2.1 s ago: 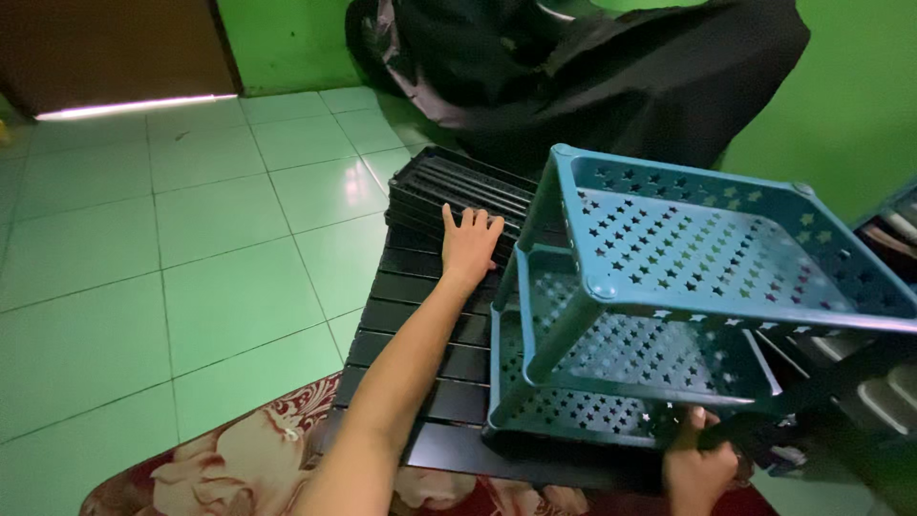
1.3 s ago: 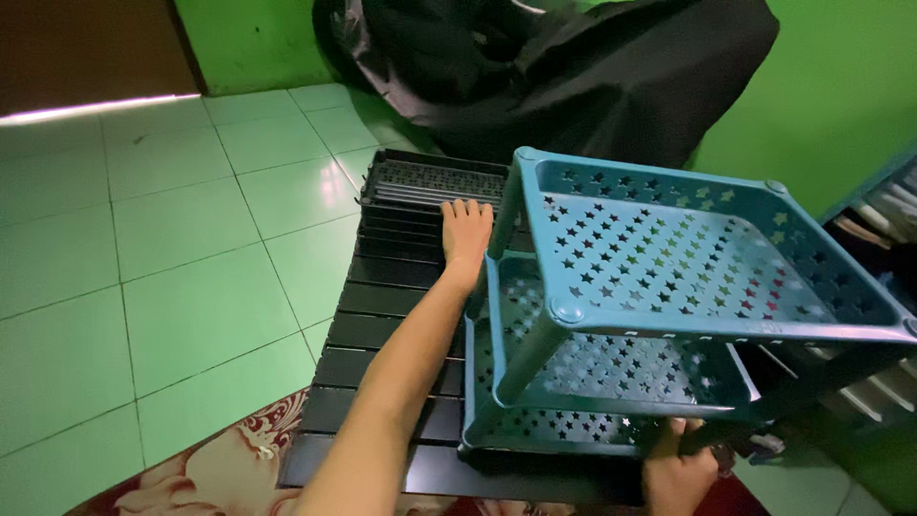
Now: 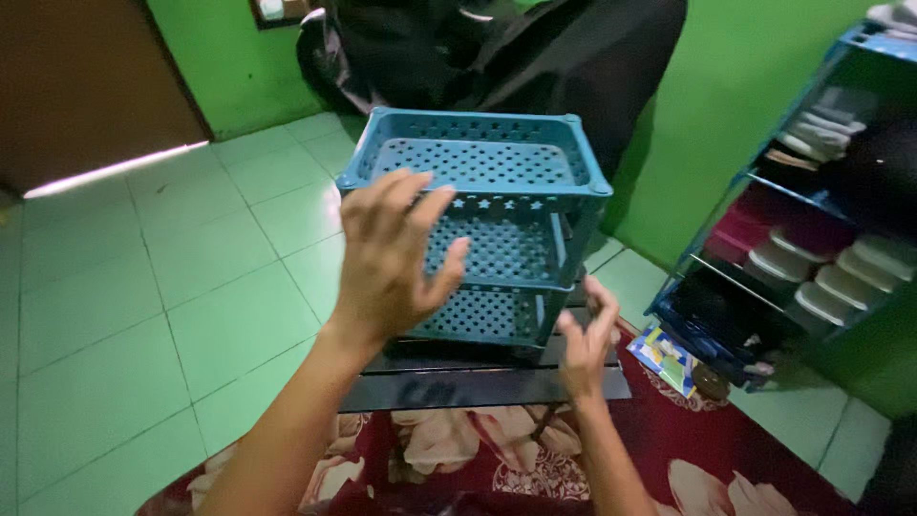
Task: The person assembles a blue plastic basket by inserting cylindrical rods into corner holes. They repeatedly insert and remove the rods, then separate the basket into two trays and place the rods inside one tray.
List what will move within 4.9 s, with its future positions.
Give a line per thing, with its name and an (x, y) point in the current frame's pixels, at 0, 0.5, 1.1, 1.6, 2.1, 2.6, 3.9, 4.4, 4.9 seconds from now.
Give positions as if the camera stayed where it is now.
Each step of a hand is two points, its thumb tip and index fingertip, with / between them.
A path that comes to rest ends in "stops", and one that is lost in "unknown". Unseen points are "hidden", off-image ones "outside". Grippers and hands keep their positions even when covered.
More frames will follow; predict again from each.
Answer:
blue three-tier plastic basket rack: (480, 232) (471, 246) (467, 255) (468, 248) (470, 241) (470, 241) (383, 260) (413, 273) (453, 222)
left hand: (460, 245)/(444, 191) (579, 216)/(572, 195) (556, 220)/(574, 198) (567, 220)/(571, 194) (500, 261)/(524, 203) (384, 345)/(357, 297) (349, 228)/(358, 224) (343, 210)/(356, 210) (324, 204)/(342, 207)
right hand: (566, 312)/(589, 281) (588, 215)/(567, 222) (584, 217)/(571, 232) (586, 220)/(567, 224) (570, 251)/(567, 250) (587, 343)/(598, 324) (639, 300)/(661, 281) (644, 300)/(672, 276) (608, 314)/(637, 277)

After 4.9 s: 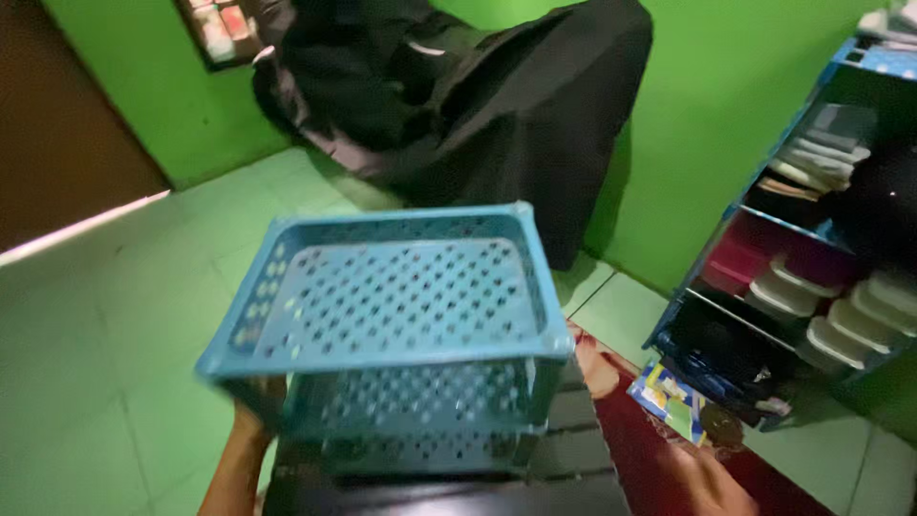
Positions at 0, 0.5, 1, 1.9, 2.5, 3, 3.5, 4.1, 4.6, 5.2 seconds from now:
blue three-tier plastic basket rack: (404, 351) (404, 336) (489, 342) (531, 337) (523, 339) (440, 347) (412, 342) (445, 353) (439, 361) (426, 344)
stack of black trays with rods: (376, 315) (376, 315) (376, 315) (249, 373) (250, 386) (234, 433) (192, 484) (220, 458) (220, 455) (221, 448)
left hand: (250, 350)/(277, 341) (285, 424)/(311, 388) (250, 355)/(234, 342) (211, 348)/(230, 322) (204, 372)/(220, 355) (209, 428)/(203, 410) (219, 476)/(167, 465) (280, 515)/(191, 481) (285, 512)/(202, 486) (284, 504)/(198, 490)
right hand: (604, 446)/(628, 391) (507, 401)/(508, 391) (551, 434)/(549, 415) (587, 429)/(594, 408) (579, 436)/(583, 422) (506, 430)/(514, 414) (484, 397)/(490, 384) (530, 415)/(528, 419) (529, 422)/(530, 436) (519, 386)/(519, 406)

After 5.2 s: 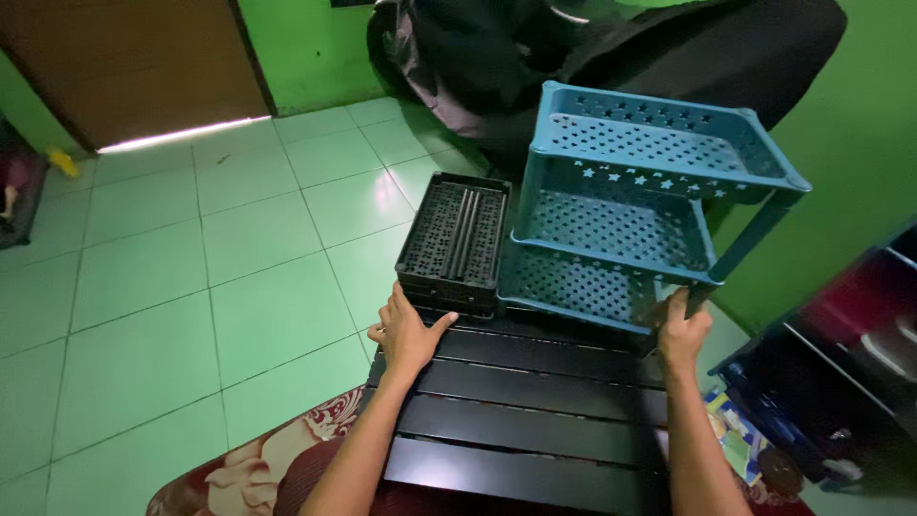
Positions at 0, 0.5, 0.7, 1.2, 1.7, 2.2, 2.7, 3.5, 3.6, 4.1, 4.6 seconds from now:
blue three-tier plastic basket rack: (633, 215) (630, 226) (637, 223) (673, 222) (663, 216) (664, 214) (662, 215) (668, 216) (669, 216) (663, 215) (656, 210)
stack of black trays with rods: (457, 241) (462, 239) (468, 226) stops
left hand: (455, 315)/(393, 283) (455, 315)/(392, 279) (447, 310)/(390, 272) (658, 259)/(674, 209) (772, 214)/(761, 198) (771, 210)/(760, 201) (774, 212)/(759, 202) (784, 212)/(758, 208) (778, 213)/(761, 207) (750, 211)/(757, 202) (775, 211)/(747, 192)
right hand: (681, 288)/(666, 309) (680, 303)/(667, 324) (680, 312)/(669, 325) (779, 282)/(796, 260) (783, 218)/(762, 223) (788, 216)/(756, 228) (774, 225)/(772, 226) (792, 213)/(765, 225) (788, 213)/(765, 224) (792, 210)/(764, 221) (805, 227)/(753, 228)

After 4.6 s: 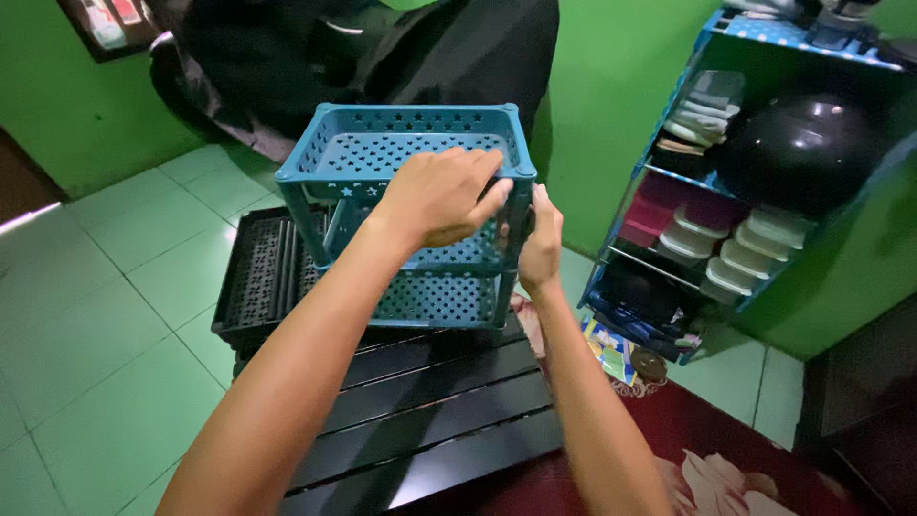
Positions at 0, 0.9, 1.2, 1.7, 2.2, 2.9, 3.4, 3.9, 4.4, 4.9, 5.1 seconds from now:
blue three-tier plastic basket rack: (410, 216) (443, 217) (451, 216) (441, 212) (442, 211) (435, 213) (428, 204) (469, 213) (457, 208) (435, 215) (430, 216)
left hand: (505, 187)/(484, 176) (503, 229)/(492, 202) (438, 224)/(439, 199) (479, 206)/(489, 176) (484, 193)/(471, 193) (491, 186)/(469, 185) (496, 214)/(465, 188) (444, 229)/(442, 200) (364, 174)/(366, 151) (446, 205)/(452, 167) (506, 213)/(509, 181)
right hand: (544, 190)/(513, 201) (527, 241)/(518, 229) (545, 190)/(540, 193) (509, 193)/(509, 201) (509, 193)/(504, 210) (514, 190)/(499, 210) (489, 231)/(471, 219) (561, 180)/(597, 152) (552, 182)/(554, 175) (523, 214)/(529, 211) (538, 209)/(543, 205)

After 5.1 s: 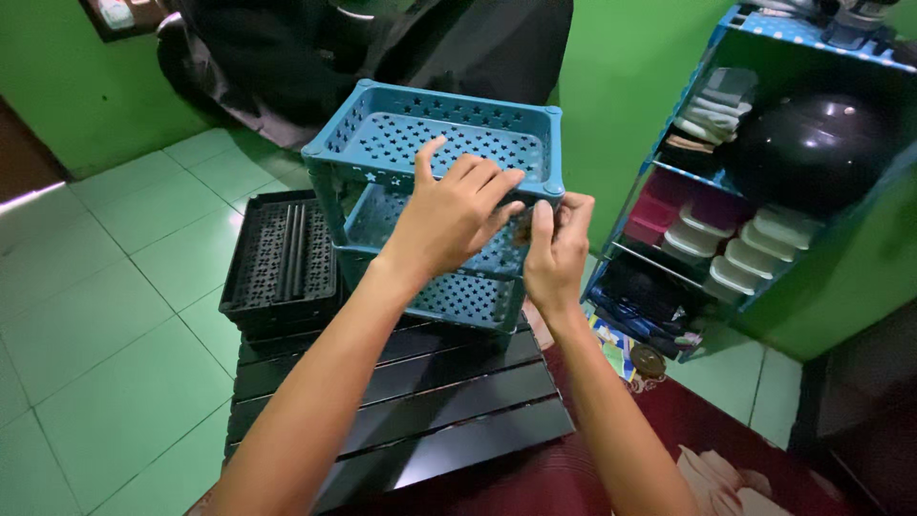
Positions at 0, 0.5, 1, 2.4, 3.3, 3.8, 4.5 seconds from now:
left hand: (513, 207)/(517, 174) (518, 192)/(519, 177) (513, 183)/(514, 170) (428, 180)/(425, 174) (474, 185)/(468, 154) (497, 178)/(493, 167) (496, 182)/(494, 176)
right hand: (545, 204)/(550, 200) (544, 193)/(554, 200) (542, 184)/(547, 209) (543, 211)/(547, 205) (505, 216)/(517, 208) (522, 177)/(524, 172) (525, 177)/(527, 189)

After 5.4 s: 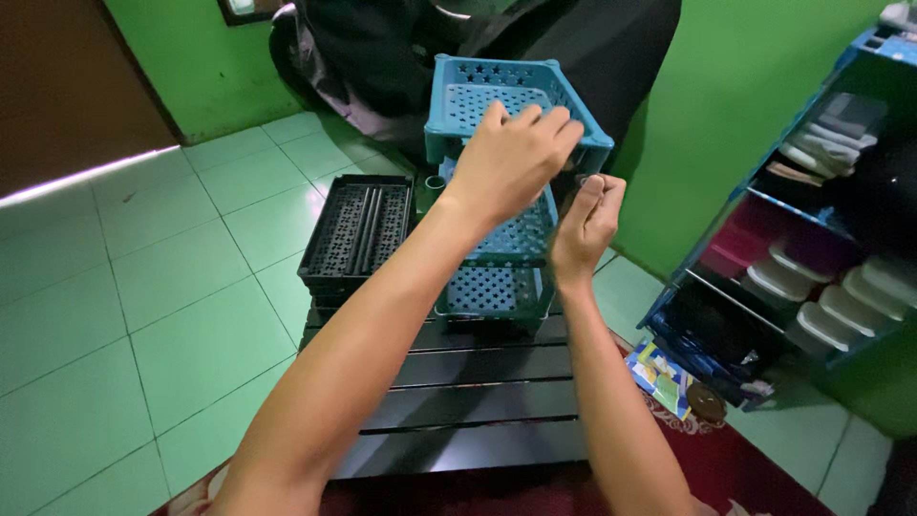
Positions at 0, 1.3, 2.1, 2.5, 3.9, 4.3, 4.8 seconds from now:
blue three-tier plastic basket rack: (504, 198) (518, 206) (512, 212) (509, 210) (514, 217) (535, 212) (520, 207)
left hand: (547, 152)/(564, 136) (432, 155)/(427, 122) (408, 139)/(405, 106) (405, 137)/(402, 108) (417, 150)/(408, 118) (470, 181)/(461, 147) (516, 194)/(503, 154)
right hand: (597, 178)/(586, 190) (572, 216)/(560, 207) (647, 122)/(627, 129) (646, 121)/(625, 131) (544, 285)/(547, 270) (621, 262)/(608, 262) (589, 235)/(670, 200)

